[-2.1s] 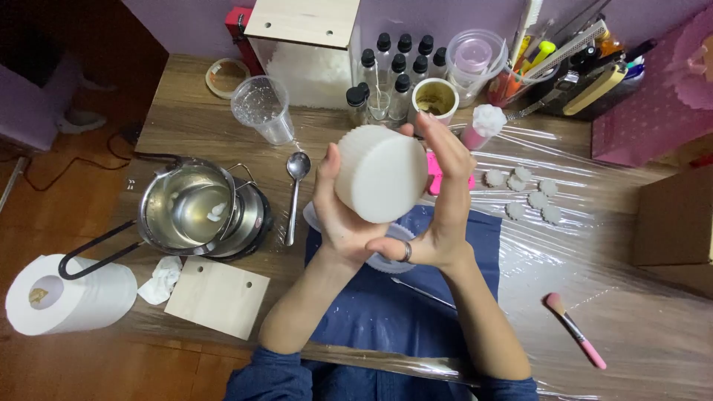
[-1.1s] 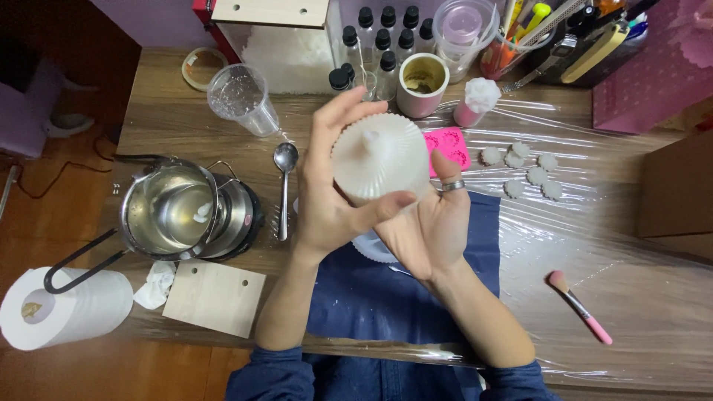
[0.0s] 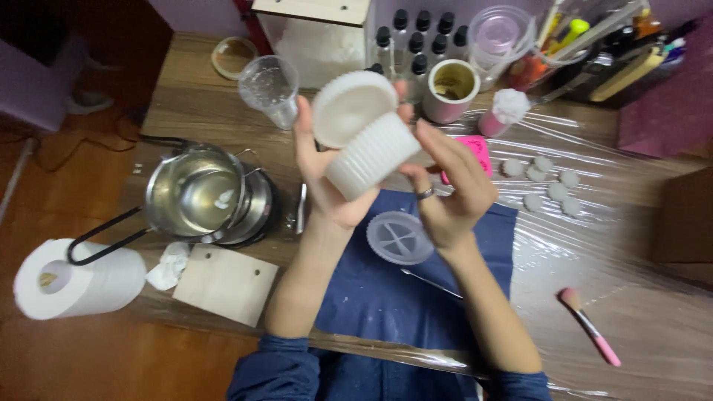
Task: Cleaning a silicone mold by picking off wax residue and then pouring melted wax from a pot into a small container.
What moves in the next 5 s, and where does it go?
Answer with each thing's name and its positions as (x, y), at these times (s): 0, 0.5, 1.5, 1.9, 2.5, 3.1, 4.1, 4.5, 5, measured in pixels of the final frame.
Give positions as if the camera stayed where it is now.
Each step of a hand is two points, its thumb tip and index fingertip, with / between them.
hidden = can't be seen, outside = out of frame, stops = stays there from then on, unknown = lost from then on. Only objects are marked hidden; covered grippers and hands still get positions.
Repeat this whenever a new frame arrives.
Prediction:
white ribbed wax jar: (373, 157) (443, 148) (474, 158) (477, 171) (480, 201) (494, 221) (502, 243) (505, 244) (500, 220)
white wax lid with pointed knob: (354, 107) (358, 121) (355, 134) (412, 153) (431, 187) (435, 213) (441, 242) (446, 249) (440, 228)
left hand: (302, 97)/(382, 82) (308, 133)/(377, 83) (330, 158)/(353, 83) (386, 167)/(420, 110) (434, 226)/(454, 147) (452, 267)/(455, 168) (461, 311)/(462, 197) (462, 320)/(463, 211) (459, 290)/(458, 187)
right hand: (393, 164)/(418, 132) (491, 134)/(433, 99) (529, 133)/(470, 79) (486, 206)/(525, 126) (483, 135)/(474, 247) (467, 162)/(543, 242) (488, 250)/(572, 216) (520, 265)/(544, 197) (521, 246)/(503, 181)

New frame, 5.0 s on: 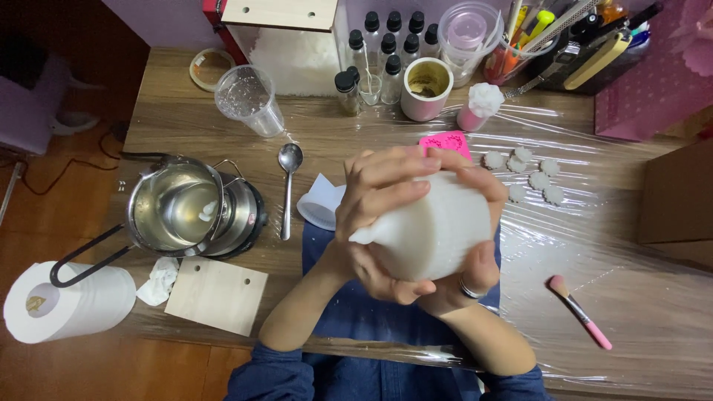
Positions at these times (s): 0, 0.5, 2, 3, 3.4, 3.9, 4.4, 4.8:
white ribbed wax jar: (459, 221) (461, 241) (465, 259) (467, 259) (484, 260) (504, 275) hidden hidden
white wax lid with pointed knob: (403, 232) (400, 241) (405, 263) (407, 259) (422, 251) (444, 259) (406, 235) (400, 245)
left hand: (425, 292)/(419, 190) (434, 318)/(432, 219) (443, 337)/(426, 220) (434, 320)/(452, 222) (413, 327)/(395, 193) (426, 331)/(429, 202) (414, 277)/(414, 178) (408, 284)/(426, 200)
right hand: (480, 245)/(461, 182) (469, 289)/(476, 219) (470, 301)/(472, 240) (474, 296)/(464, 235) (480, 316)/(493, 258) (485, 347)/(527, 299) unknown

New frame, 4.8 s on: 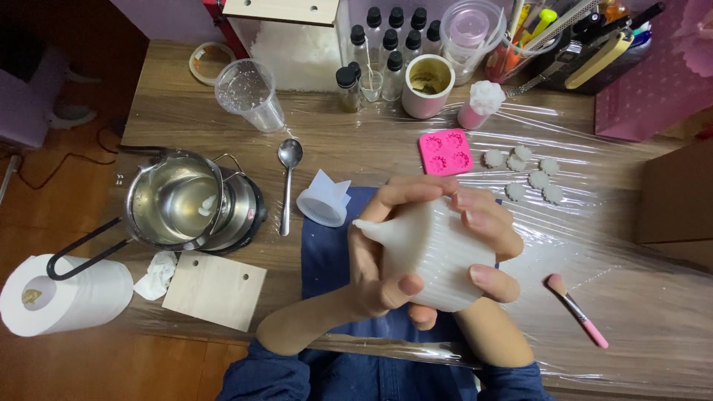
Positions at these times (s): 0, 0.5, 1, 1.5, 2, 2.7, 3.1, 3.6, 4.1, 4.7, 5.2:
white ribbed wax jar: hidden hidden hidden hidden hidden hidden hidden hidden (485, 284) (419, 236) (390, 239)
white wax lid with pointed knob: (407, 242) (405, 260) (406, 262) (410, 261) (409, 264) (410, 261) (412, 263) (407, 268) (423, 274) (378, 206) (381, 197)
left hand: (415, 281)/(432, 196) (415, 301)/(438, 212) (414, 305)/(439, 218) (414, 305)/(443, 220) (416, 312)/(444, 224) (421, 309)/(442, 220) (428, 312)/(451, 227) (400, 293)/(453, 254) (425, 345)/(440, 219) (351, 248)/(410, 172) (347, 214)/(413, 101)

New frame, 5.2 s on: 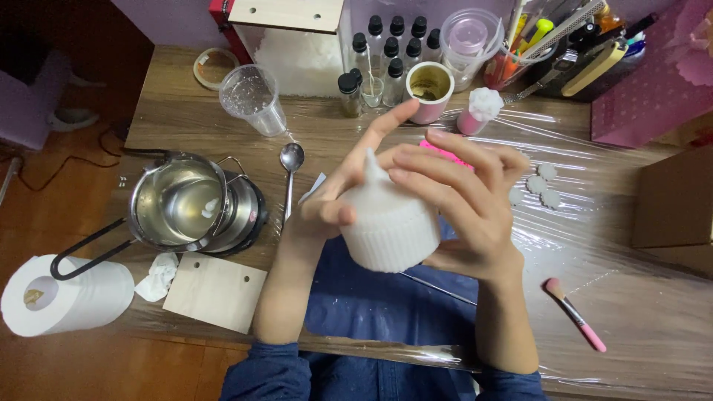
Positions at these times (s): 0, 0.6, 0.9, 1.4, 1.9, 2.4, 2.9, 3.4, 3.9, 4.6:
white ribbed wax jar: (391, 237) (397, 197) (395, 202) (398, 196) (403, 201) (403, 208) (395, 203) (396, 205) (399, 215) (403, 210)
white wax lid with pointed knob: (382, 196) (400, 154) (402, 160) (408, 154) (411, 160) (412, 175) (426, 186) (426, 194) (432, 198) (435, 195)
left hand: (349, 211)/(413, 104) (382, 191)/(410, 116) (383, 208)/(413, 116) (413, 211)/(411, 109) (417, 210)/(418, 117) (418, 234)/(418, 124) (449, 224)/(411, 138) (449, 233)/(415, 145) (428, 238)/(428, 163) (425, 195)/(423, 160)
right hand: (401, 232)/(398, 171) (420, 175)/(423, 152) (403, 197)/(403, 168) (407, 201)/(408, 158) (413, 221)/(423, 163) (400, 241)/(417, 181) (443, 205)/(453, 168) (452, 209)/(443, 181) (449, 223)/(456, 183) (449, 215)/(455, 180)

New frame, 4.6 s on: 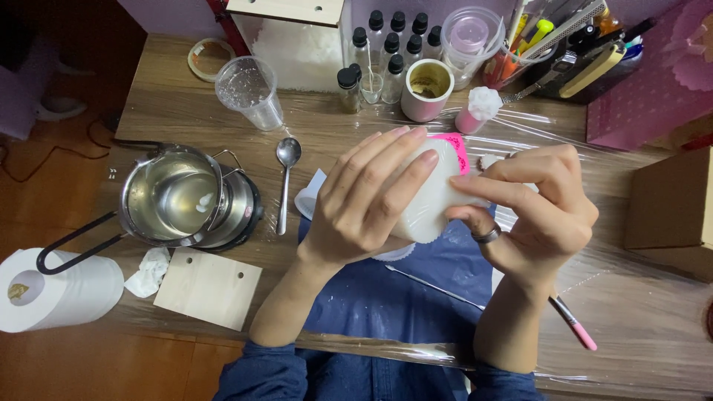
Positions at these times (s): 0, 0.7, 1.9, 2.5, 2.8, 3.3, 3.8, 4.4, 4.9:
white ribbed wax jar: (408, 206) (403, 211) (409, 229) (422, 221) (425, 214) (405, 173) (406, 184) stops
white wax lid with pointed knob: (440, 192) (436, 202) (413, 188) (435, 187) (446, 182) (423, 165) (430, 177) (549, 138) (553, 140)
left hand: (430, 191)/(429, 156) (440, 245)/(433, 158) (372, 224)/(432, 142) (385, 185)/(447, 168) (393, 165)/(449, 143) (378, 133)/(417, 112) (384, 141)/(430, 141) (351, 139)/(418, 116) (336, 154)/(414, 117)
right hand: (454, 212)/(460, 178) (454, 226)/(458, 187) (497, 228)/(442, 130) (420, 268)/(403, 154) (431, 248)/(421, 149) (392, 218)/(429, 115) (391, 220)/(429, 133) (530, 182)/(576, 74) (540, 192)/(579, 74)

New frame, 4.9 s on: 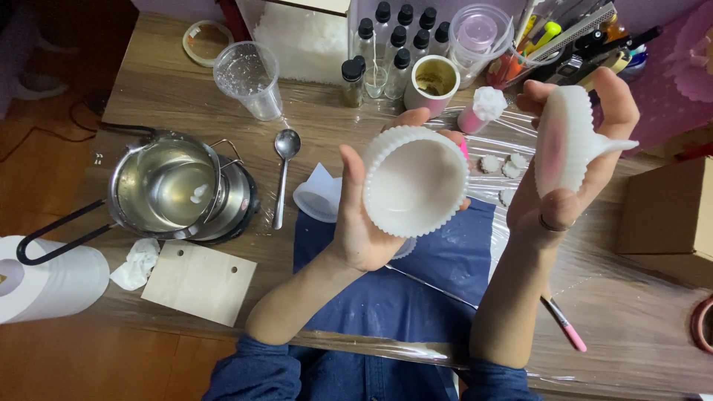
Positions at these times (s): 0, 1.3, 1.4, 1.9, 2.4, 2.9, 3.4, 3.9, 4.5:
white ribbed wax jar: (416, 182) (383, 177) (394, 177) (402, 171) (391, 172) (391, 195) (402, 212) (380, 192) (376, 202)
white wax lid with pointed knob: (570, 144) (430, 181) (443, 186) (443, 203) (571, 198) (595, 191) (464, 132) hidden hidden
left hand: (345, 148)/(425, 113) (370, 214)/(380, 114) (354, 200)/(400, 94) (404, 179)/(443, 121) (335, 132)/(428, 112) (327, 167)/(425, 127) (351, 193)/(436, 160) (339, 159)/(399, 117) (320, 197)/(408, 160)
right hand: (556, 196)/(599, 77) (399, 248)/(456, 120) (397, 245)/(477, 128) (396, 252)/(474, 167) (493, 243)/(662, 149) (533, 244)/(687, 139) (441, 165)/(479, 78) (441, 159)/(432, 127) (457, 140)/(457, 142)

